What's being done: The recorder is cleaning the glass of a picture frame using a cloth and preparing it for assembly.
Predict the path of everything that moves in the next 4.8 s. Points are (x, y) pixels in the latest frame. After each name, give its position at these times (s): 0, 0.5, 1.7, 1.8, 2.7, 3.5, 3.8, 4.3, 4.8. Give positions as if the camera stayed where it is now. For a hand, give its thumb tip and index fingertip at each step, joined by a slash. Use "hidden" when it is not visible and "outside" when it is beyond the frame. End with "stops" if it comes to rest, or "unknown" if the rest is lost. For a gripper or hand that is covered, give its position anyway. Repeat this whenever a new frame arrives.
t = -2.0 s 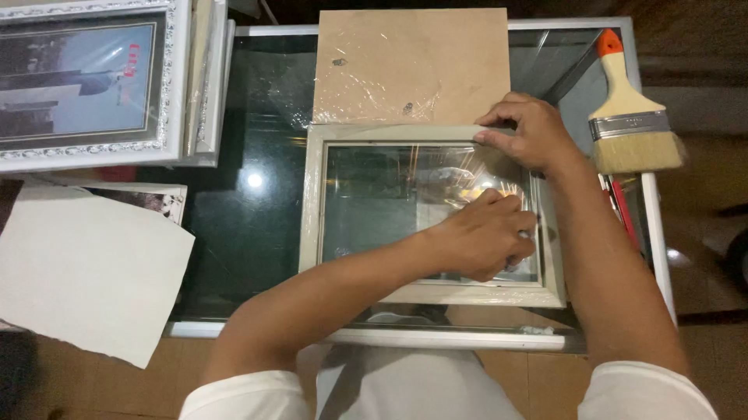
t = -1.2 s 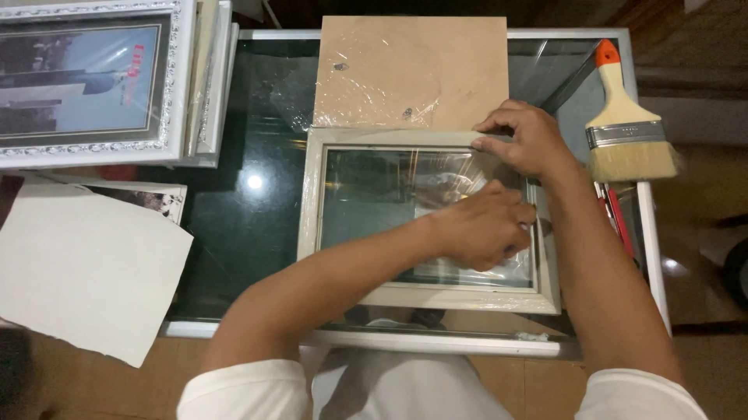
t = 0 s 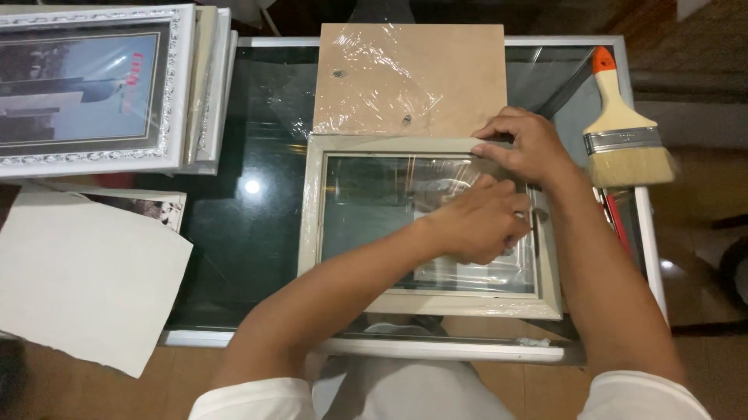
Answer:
blue cloth: (514, 229) (374, 206) (458, 158) (469, 162) (450, 176) (381, 175) (428, 257) (358, 214) (349, 157)
left hand: (504, 248)/(500, 243) (370, 213)/(375, 216) (427, 181)/(454, 160) (452, 199)/(461, 159) (332, 149)/(329, 135) (324, 142)/(322, 136) (318, 137)/(318, 136) (324, 139)/(322, 133) (328, 138)/(328, 133)
right hand: (478, 154)/(480, 140) (477, 154)/(479, 139) (441, 184)/(468, 125) (460, 182)/(484, 126) (444, 194)/(448, 170) (387, 206)/(381, 171) (424, 308)/(415, 251) (378, 245)/(351, 209) (359, 180)/(341, 153)

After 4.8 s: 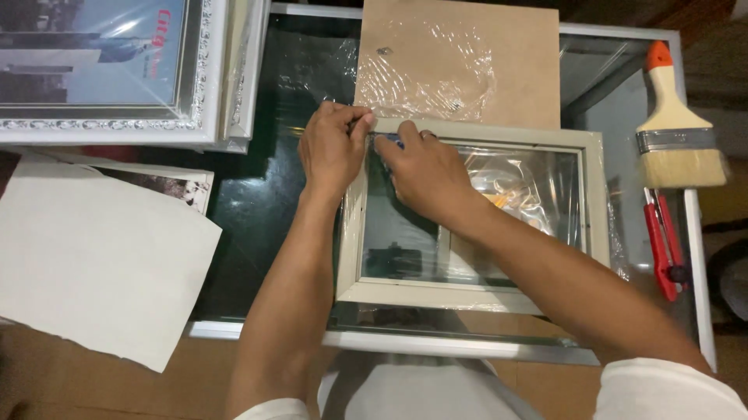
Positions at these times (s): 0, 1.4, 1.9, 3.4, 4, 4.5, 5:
blue cloth: (392, 144) (467, 189) (527, 187) (429, 262) (374, 252) (558, 267) (491, 228)
right hand: (399, 169)/(383, 139) (464, 220)/(464, 182) (520, 210)/(535, 176) (459, 281)/(421, 261) (392, 271)/(365, 259) (570, 288)/(555, 249) (512, 255)/(489, 223)

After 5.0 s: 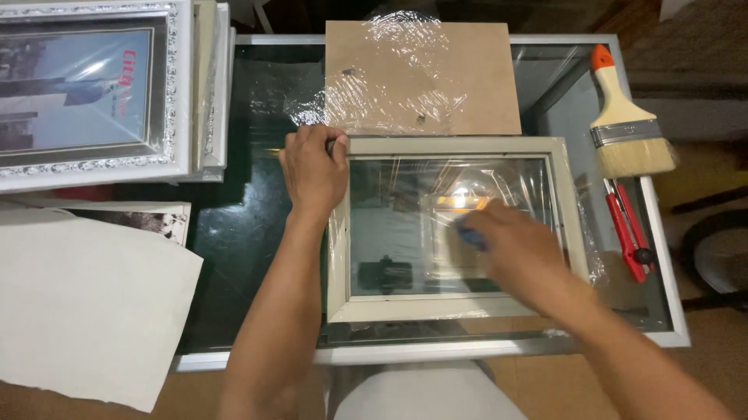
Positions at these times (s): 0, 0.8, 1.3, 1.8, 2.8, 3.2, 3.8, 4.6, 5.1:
blue cloth: (470, 231) (528, 198) (432, 199) (379, 197) (361, 179) (509, 173) (562, 290) (542, 238) (403, 225)
right hand: (492, 256)/(468, 227) (528, 220)/(543, 200) (434, 223)/(438, 192) (392, 215)/(382, 188) (374, 188)/(362, 170) (521, 187)/(513, 167) (579, 307)/(559, 285) (539, 253)/(543, 229) (412, 244)/(408, 217)

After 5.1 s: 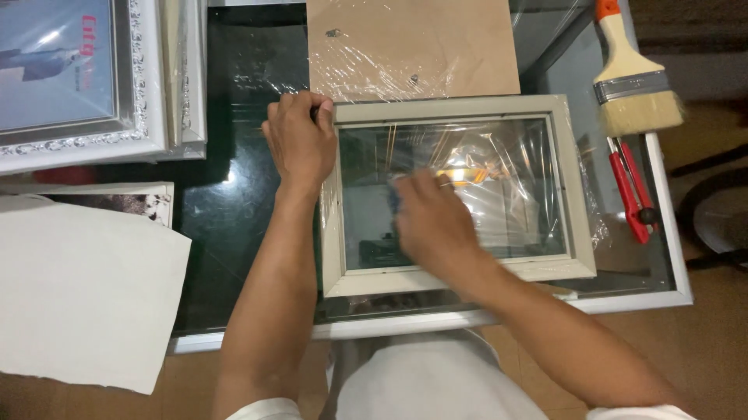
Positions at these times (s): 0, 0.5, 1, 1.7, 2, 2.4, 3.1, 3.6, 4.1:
blue cloth: (397, 196) (359, 187) (496, 151) (500, 138) (350, 140) (371, 251) (540, 134) (549, 237) (415, 221)
right hand: (407, 215)/(402, 187) (362, 209)/(359, 179) (490, 162)/(508, 144) (492, 152)/(506, 132) (357, 150)/(350, 126) (383, 268)/(368, 254) (542, 142)/(543, 128) (555, 249)/(542, 232) (424, 235)/(405, 220)

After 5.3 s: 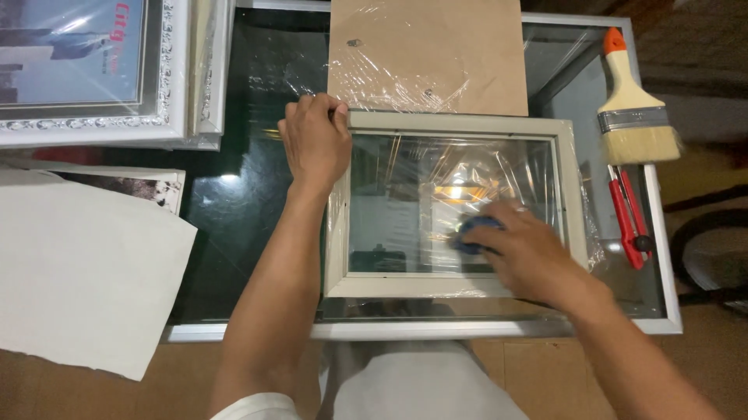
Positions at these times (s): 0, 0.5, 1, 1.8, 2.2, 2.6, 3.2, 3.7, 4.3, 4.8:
blue cloth: (476, 233) (508, 227) (385, 211) (428, 177) (403, 160) (517, 160) (436, 154) (381, 146) (434, 155) (539, 167)
right hand: (489, 251)/(471, 242) (512, 246)/(500, 229) (396, 227)/(373, 221) (430, 188)/(431, 176) (403, 178)/(396, 169) (517, 165)/(523, 157) (441, 162)/(439, 147) (378, 169)/(374, 159) (434, 165)/(434, 149) (536, 174)/(542, 163)

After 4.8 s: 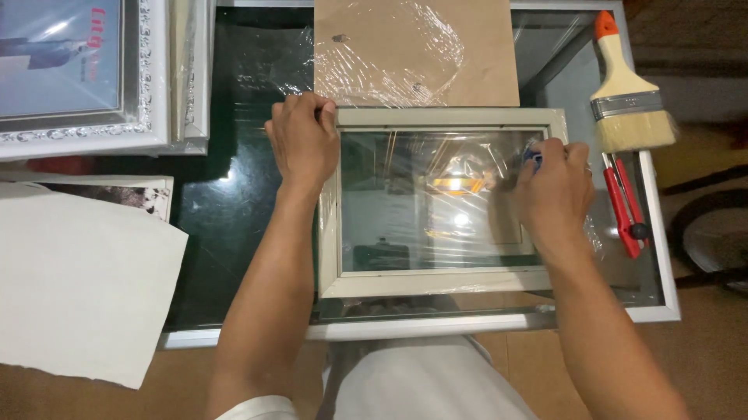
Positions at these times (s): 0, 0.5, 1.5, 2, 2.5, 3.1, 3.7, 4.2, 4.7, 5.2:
blue cloth: (533, 157) (421, 158) (485, 197) (520, 228) (524, 206) (502, 222) (471, 190) (453, 217) (432, 242) (418, 231)
right hand: (530, 165)/(536, 154) (418, 171)/(419, 156) (481, 206)/(487, 190) (515, 234)/(514, 217) (520, 210)/(520, 195) (497, 233)/(498, 212) (469, 199)/(472, 183) (452, 229)/(452, 209) (432, 255)/(429, 234) (419, 241)/(416, 222)

